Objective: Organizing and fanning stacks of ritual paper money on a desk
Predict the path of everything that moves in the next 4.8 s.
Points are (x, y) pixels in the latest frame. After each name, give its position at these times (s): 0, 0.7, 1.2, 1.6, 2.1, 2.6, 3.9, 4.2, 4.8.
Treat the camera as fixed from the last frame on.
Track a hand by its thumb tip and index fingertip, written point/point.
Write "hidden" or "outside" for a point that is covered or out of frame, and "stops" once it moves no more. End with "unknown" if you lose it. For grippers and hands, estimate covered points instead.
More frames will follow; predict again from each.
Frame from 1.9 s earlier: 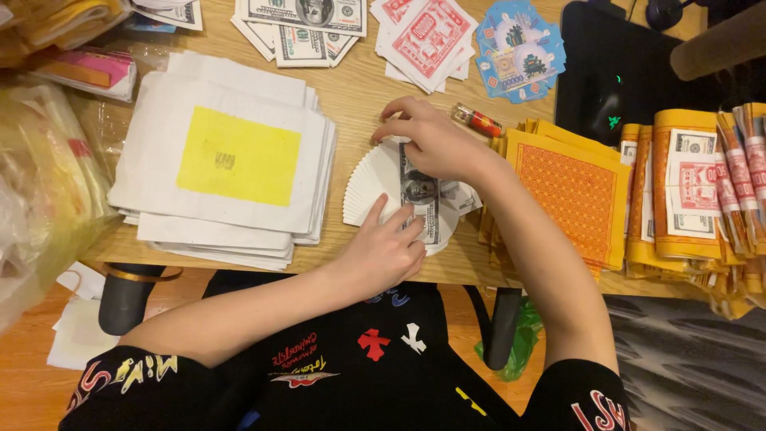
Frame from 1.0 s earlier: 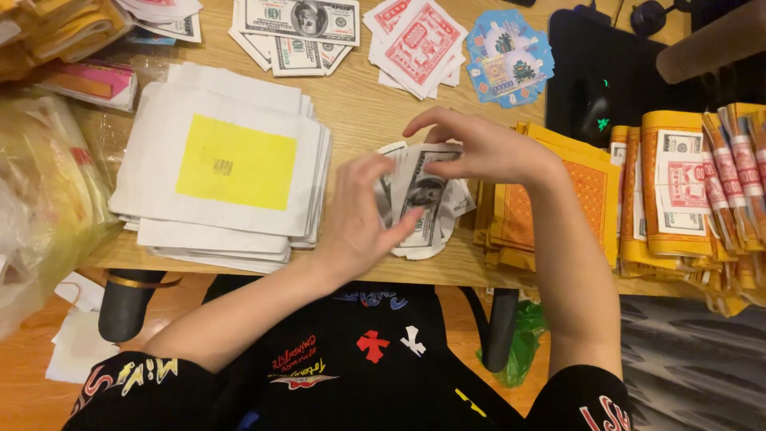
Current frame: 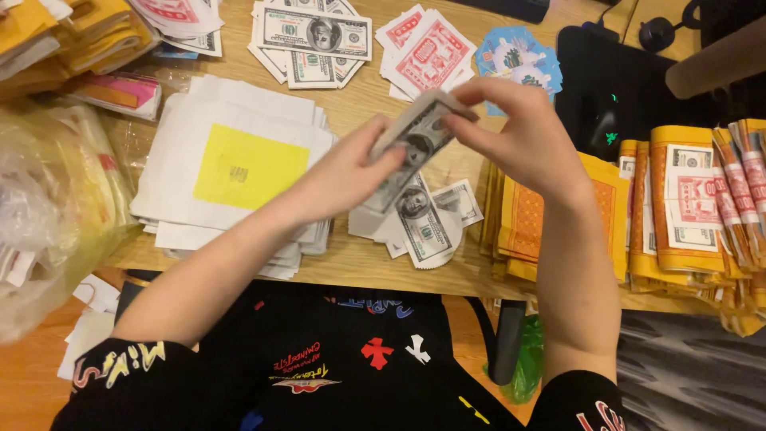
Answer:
stack of imitation $100 bills: (414, 146) (302, 32) stops
stack of imitation $100 bills: (415, 211) (415, 211) (415, 211) (407, 202) (404, 206) (408, 208) (438, 197) (427, 165) (392, 98)
left hand: (402, 149)/(407, 146) (422, 154)/(416, 152) (426, 256)/(432, 243) (425, 256)/(425, 245) (424, 258)/(426, 246) (422, 260)/(426, 245) (443, 222)/(454, 201) (436, 191)/(453, 172) (338, 97)/(344, 90)
right hand: (446, 120)/(445, 111) (464, 106)/(450, 96) (430, 160)/(418, 148) (407, 158)/(372, 151) (399, 168)/(363, 166) (393, 170)/(364, 171) (455, 178)/(441, 128) (490, 153)/(476, 107) (450, 116)/(449, 111)

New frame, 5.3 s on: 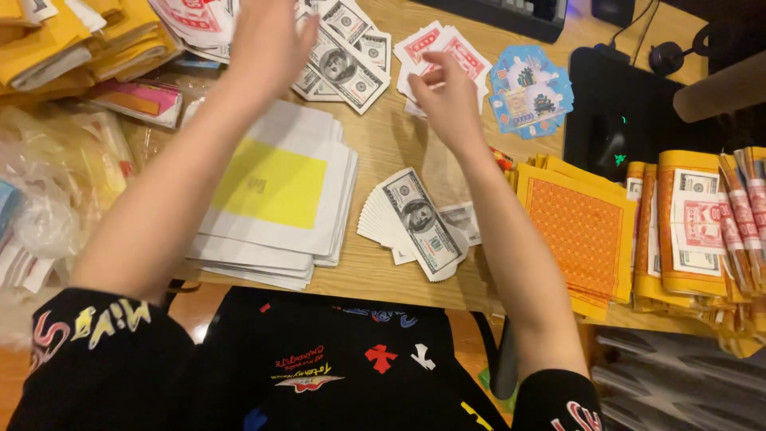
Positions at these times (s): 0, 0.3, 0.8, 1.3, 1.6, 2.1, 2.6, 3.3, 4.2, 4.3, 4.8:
fanned stack of imitation $100 bills: (413, 220) (413, 220) (422, 218) (439, 198) (435, 195) (473, 209) (477, 219) (477, 223) (477, 232) (474, 233) (470, 235)
right hand: (408, 77)/(423, 60) (428, 183)/(434, 182) (433, 228)/(439, 213) (437, 212)/(441, 204) (435, 204)/(436, 180) (451, 209)/(456, 202) (459, 216)/(461, 206) (459, 219)/(458, 210) (457, 228)/(460, 218) (457, 228)/(459, 218) (452, 231)/(454, 221)

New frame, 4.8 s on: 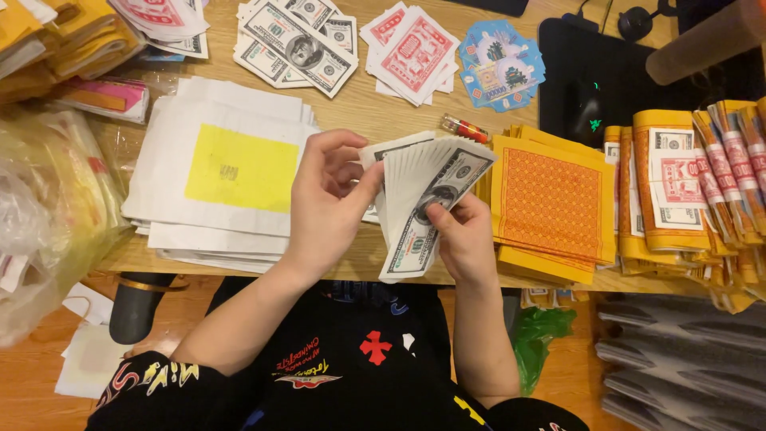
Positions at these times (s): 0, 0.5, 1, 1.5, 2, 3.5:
fanned stack of imitation $100 bills: (431, 194) (426, 197) (425, 199) (424, 199) (422, 201) (433, 139)
left hand: (377, 166)/(369, 155) (379, 169)/(375, 162) (383, 169)/(389, 166) (385, 167)/(390, 163) (379, 177)/(372, 154) (424, 150)/(418, 144)
right hand: (425, 203)/(428, 195) (424, 206)/(427, 198) (421, 206)/(424, 199) (422, 206)/(425, 199) (418, 209)/(424, 200) (476, 141)/(493, 101)

